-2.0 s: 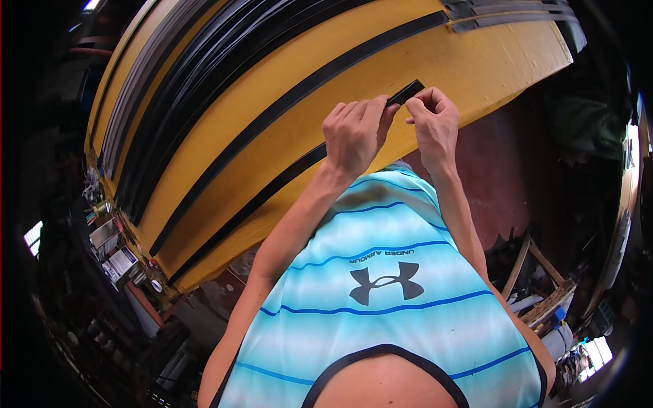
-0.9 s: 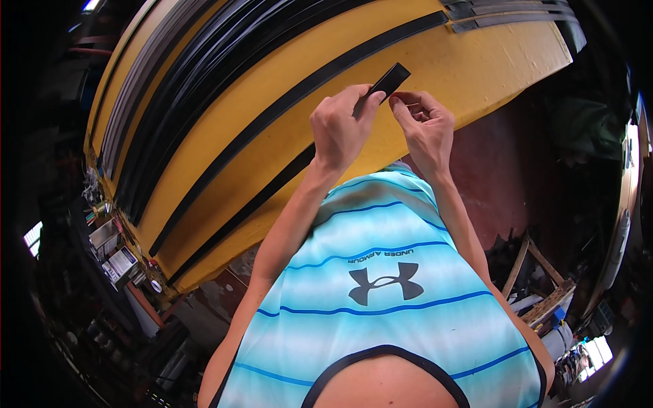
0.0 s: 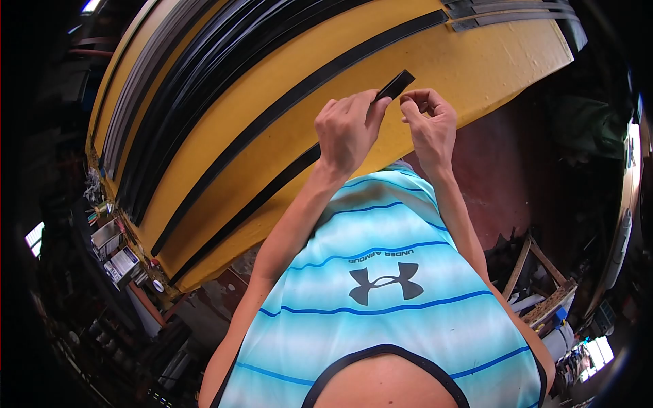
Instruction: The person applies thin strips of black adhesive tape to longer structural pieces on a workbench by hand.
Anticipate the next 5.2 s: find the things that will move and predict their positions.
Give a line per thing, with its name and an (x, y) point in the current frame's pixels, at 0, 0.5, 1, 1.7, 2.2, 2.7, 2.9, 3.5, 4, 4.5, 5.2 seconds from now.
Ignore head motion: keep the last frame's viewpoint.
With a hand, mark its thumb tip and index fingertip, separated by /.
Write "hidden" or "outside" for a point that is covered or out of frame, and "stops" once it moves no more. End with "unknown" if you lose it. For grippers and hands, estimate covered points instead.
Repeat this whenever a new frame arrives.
long black strip: (293, 170) (294, 171) (294, 171) (291, 172) (292, 173) (293, 174) (293, 175) (293, 176) (289, 179) (286, 178) (266, 190)
right hand: (404, 99)/(402, 101) (406, 97)/(406, 100) (410, 98)/(413, 106) (409, 106)/(408, 116) (419, 90)/(419, 90) (418, 91)/(419, 82) (417, 92)/(420, 83) (420, 91)/(426, 88) (442, 97)/(436, 97) (440, 102)/(432, 99) (436, 100)/(426, 101)

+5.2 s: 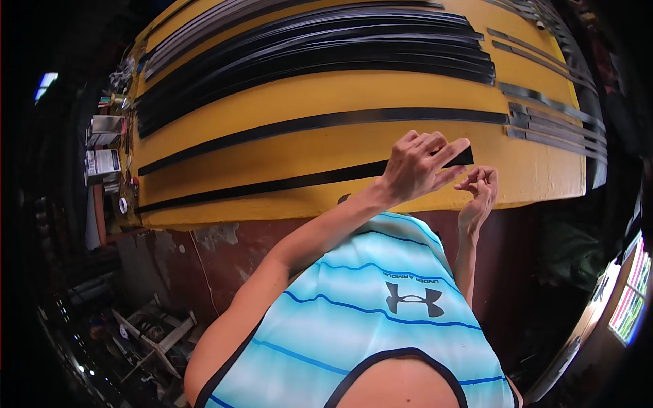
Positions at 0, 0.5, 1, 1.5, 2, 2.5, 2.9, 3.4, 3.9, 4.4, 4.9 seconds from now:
long black strip: (321, 177) (300, 175) (301, 173) (295, 169) (314, 158) (305, 166) (294, 141) (303, 143) (308, 137) (307, 132) (337, 123)
left hand: (462, 170)/(465, 142) (465, 157)/(463, 136) (470, 152)/(459, 133) (434, 167)/(428, 127) (292, 180)/(288, 162) (188, 203)/(184, 192) (150, 179)/(147, 166) (159, 172)/(160, 158) (159, 173)/(159, 159) (166, 171)/(162, 154) (272, 181)/(278, 180)
right hand: (482, 181)/(474, 178) (434, 144)/(432, 147) (420, 124)/(415, 124) (439, 130)/(433, 125) (509, 130)/(505, 127) (553, 133)/(547, 133) (552, 117)/(544, 116) (442, 136)/(440, 99) (430, 124)/(426, 111) (436, 122)/(438, 111) (487, 153)/(485, 158)

